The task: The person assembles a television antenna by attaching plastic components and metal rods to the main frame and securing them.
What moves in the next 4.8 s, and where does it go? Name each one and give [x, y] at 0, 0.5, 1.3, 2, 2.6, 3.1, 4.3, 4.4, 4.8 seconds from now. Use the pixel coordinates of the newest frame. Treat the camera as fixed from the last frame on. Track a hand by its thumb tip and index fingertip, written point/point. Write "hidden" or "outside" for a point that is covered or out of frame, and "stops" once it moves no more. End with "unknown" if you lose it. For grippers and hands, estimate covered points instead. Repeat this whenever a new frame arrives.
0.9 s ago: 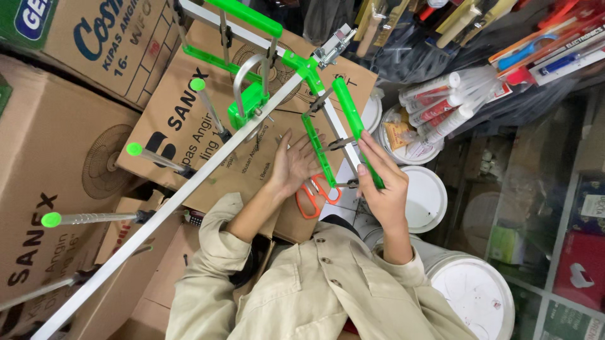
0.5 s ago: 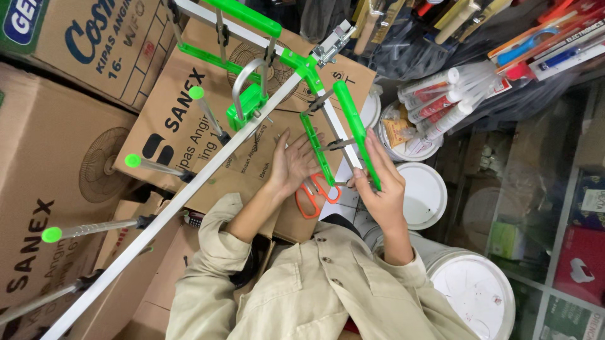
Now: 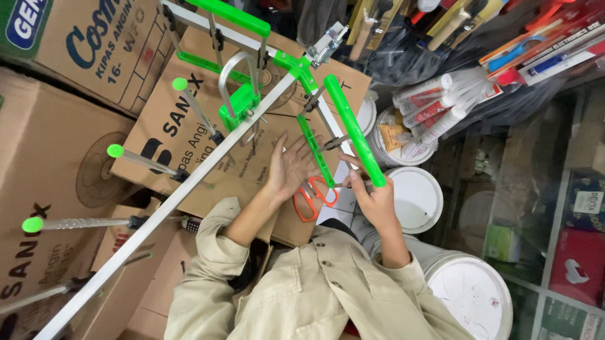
silver TV antenna with green plastic parts: [257, 112] [263, 114] [251, 128] [259, 148] [256, 145] stops
left hand: [284, 134]/[315, 132] [258, 155]/[259, 145] [239, 166]/[216, 143] [222, 190]/[218, 168] [224, 183]/[215, 172] stops
right hand: [356, 172]/[356, 148] [381, 166]/[369, 172] [369, 145]/[368, 141] [415, 155]/[412, 145] [370, 202]/[409, 159] [341, 196]/[389, 177] [364, 175]/[411, 149] [366, 164]/[393, 141] [377, 162]/[396, 145]

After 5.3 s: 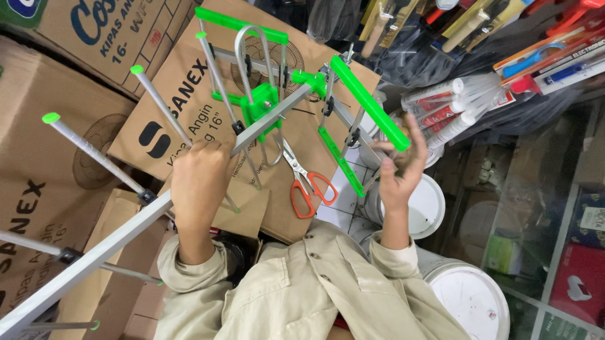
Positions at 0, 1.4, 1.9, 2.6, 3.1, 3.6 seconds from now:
left hand: [238, 158]/[228, 149] [238, 153]/[229, 143] [238, 155]/[229, 141] [241, 155]/[229, 148] [240, 156]/[232, 135] [239, 157]/[231, 140]
right hand: [388, 159]/[418, 129] [366, 186]/[360, 184] [391, 183]/[395, 156] [388, 155]/[388, 128] [353, 191]/[406, 165] [353, 194]/[389, 163]

